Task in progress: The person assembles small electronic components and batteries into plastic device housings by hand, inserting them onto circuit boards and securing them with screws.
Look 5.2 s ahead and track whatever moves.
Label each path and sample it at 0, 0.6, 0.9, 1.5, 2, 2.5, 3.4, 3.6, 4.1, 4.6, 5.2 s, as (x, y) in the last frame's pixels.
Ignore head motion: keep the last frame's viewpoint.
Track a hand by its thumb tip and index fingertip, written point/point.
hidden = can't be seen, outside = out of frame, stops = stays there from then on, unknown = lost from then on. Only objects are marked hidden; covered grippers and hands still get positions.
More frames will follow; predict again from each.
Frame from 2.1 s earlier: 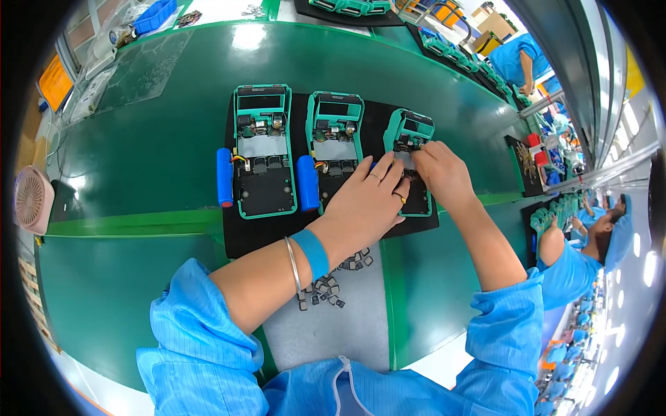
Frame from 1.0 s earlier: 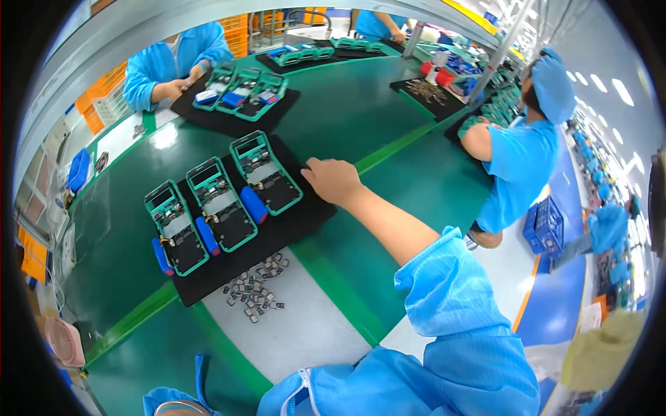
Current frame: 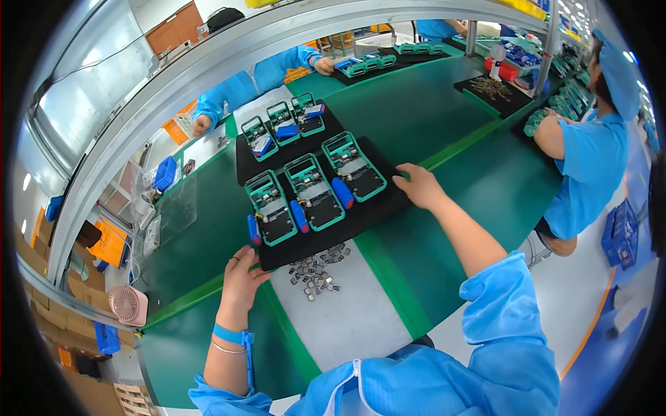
black foam tray with three green housings: (323, 202) (327, 211) (302, 199) stops
black foam tray with three green housings: (283, 135) (283, 135) (283, 135) (222, 150) (219, 172) (229, 214) stops
blue battery pack: (262, 146) (262, 146) (262, 146) (262, 146) (262, 146) (262, 146) (177, 236) (170, 235) stops
small metal component: hidden hidden hidden hidden hidden hidden (226, 265) (199, 224) (202, 211) (198, 209) hidden
left hand: (250, 250)/(250, 246) (280, 270)/(294, 251) (270, 257)/(285, 240) (187, 193)/(179, 188) (187, 214)/(184, 206) (194, 285)/(185, 263) (187, 231)/(181, 221) (201, 241)/(195, 228) (213, 244)/(209, 228) (212, 244)/(208, 227) (204, 243)/(200, 229)
right hand: (393, 179)/(399, 169) (436, 199)/(447, 193) (360, 185)/(361, 169) (245, 153)/(258, 135) (240, 182)/(257, 161) (260, 233)/(259, 212) (233, 264)/(227, 261) (204, 227)/(200, 224) (208, 214)/(205, 212) (205, 211)/(201, 209) (222, 237)/(220, 234)

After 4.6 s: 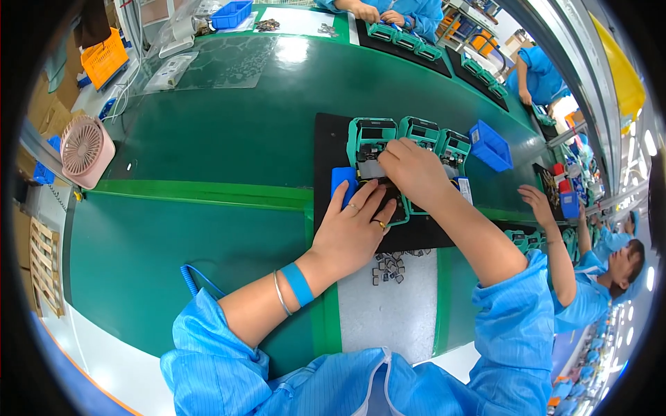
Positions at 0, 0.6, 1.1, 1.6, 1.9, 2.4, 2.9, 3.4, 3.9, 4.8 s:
blue battery pack: (431, 197) (431, 197) (431, 197) (439, 187) (405, 173) (394, 165) stops
left hand: (380, 231)/(391, 203) (367, 222)/(378, 198) (387, 219)/(398, 191) (438, 194)/(435, 173) (405, 155)/(410, 133) (410, 212)/(413, 179) (401, 165)/(394, 125) (256, 85)/(240, 46) (262, 73)/(243, 55) (264, 105)/(246, 91)
right hand: (390, 171)/(390, 166) (424, 242)/(426, 237) (415, 260)/(417, 254) (411, 260)/(415, 255) (416, 259)/(422, 257) (423, 276)/(421, 265) (424, 273)/(422, 266) (420, 273)/(418, 265) (416, 271)/(415, 261) (413, 271)/(413, 264)

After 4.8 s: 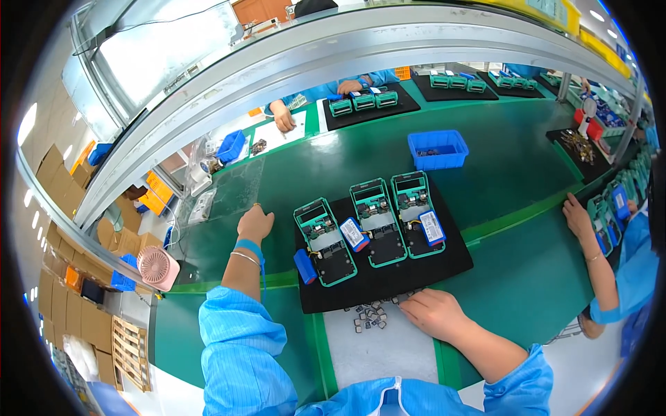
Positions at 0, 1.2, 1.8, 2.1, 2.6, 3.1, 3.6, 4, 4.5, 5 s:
blue battery pack: (432, 228) (432, 228) (432, 228) (432, 228) (432, 228) (432, 228) (408, 232) hidden hidden hidden
small metal component: (396, 301) (389, 216) (391, 212) (388, 210) hidden hidden hidden hidden hidden hidden
small metal component: hidden hidden hidden hidden hidden hidden (421, 301) (417, 305) (432, 220) (427, 209)
left hand: (272, 214)/(258, 206) (397, 265)/(387, 232) (400, 264)/(388, 233) (398, 266)/(387, 234) (387, 266)/(379, 234) (409, 251)/(405, 218) (419, 240)/(405, 222) (435, 254)/(430, 222) (439, 261)/(430, 229) (441, 260)/(431, 228)
right hand: (412, 314)/(408, 307) (401, 219)/(402, 220) (407, 219)/(405, 217) (403, 214)/(399, 209) (422, 275)/(419, 268) (417, 300)/(423, 299) (432, 307)/(432, 304) (429, 315)/(430, 311) (442, 227)/(440, 223) (439, 218)/(439, 216)

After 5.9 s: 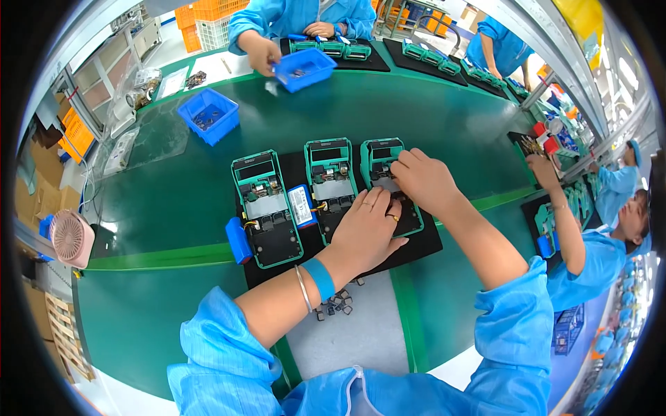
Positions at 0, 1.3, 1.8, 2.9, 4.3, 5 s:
blue plastic parts bin: (209, 115) (353, 291) (332, 345) (601, 103) stops
left hand: (401, 240)/(397, 203) (304, 313)/(310, 306) (343, 342)/(339, 313) (354, 355)/(364, 318) (231, 259)/(248, 224) (190, 286)/(212, 264)
right hand: (404, 181)/(402, 175) (367, 313)/(372, 257) (384, 324)/(388, 287) (411, 256)/(417, 229) (454, 269)/(461, 260) (269, 277)/(288, 243)

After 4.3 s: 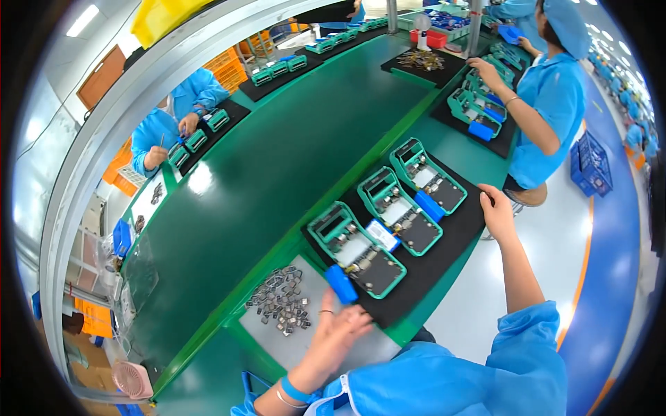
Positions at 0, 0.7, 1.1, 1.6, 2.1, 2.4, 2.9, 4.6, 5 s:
left hand: (354, 315)/(332, 285) (331, 366)/(331, 336) (334, 381)/(338, 363) (348, 391)/(360, 383) (347, 390)/(361, 381) (349, 388)/(364, 379) (356, 387)/(371, 377) (349, 394)/(363, 383) (347, 394)/(361, 383)
right hand: (483, 194)/(481, 185) (379, 305)/(378, 270) (295, 340)/(271, 317) (249, 363)/(235, 357) (255, 365)/(234, 355) (255, 364)/(234, 356) (258, 365)/(238, 359) (249, 376)/(242, 370) (249, 378)/(239, 372)

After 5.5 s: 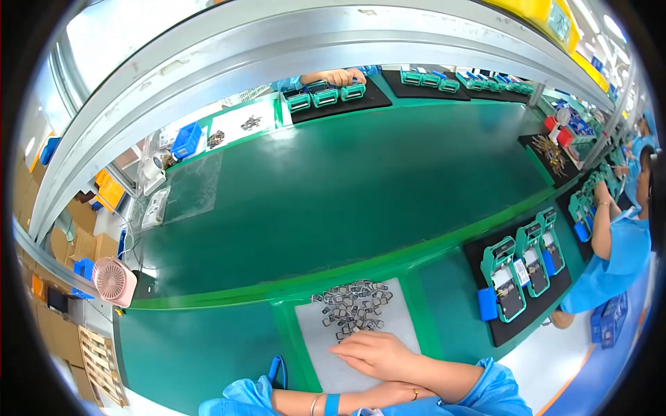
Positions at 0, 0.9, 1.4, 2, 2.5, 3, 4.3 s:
black foam tray with three green housings: (335, 99) (335, 99) (335, 99) (335, 99) (335, 99) (393, 150) (364, 224)
right hand: (342, 357)/(332, 349) (347, 358)/(336, 346) (348, 358)/(337, 346) (357, 344)/(348, 333) (454, 216)/(454, 207) (435, 173)/(438, 167) (443, 221)/(434, 196)

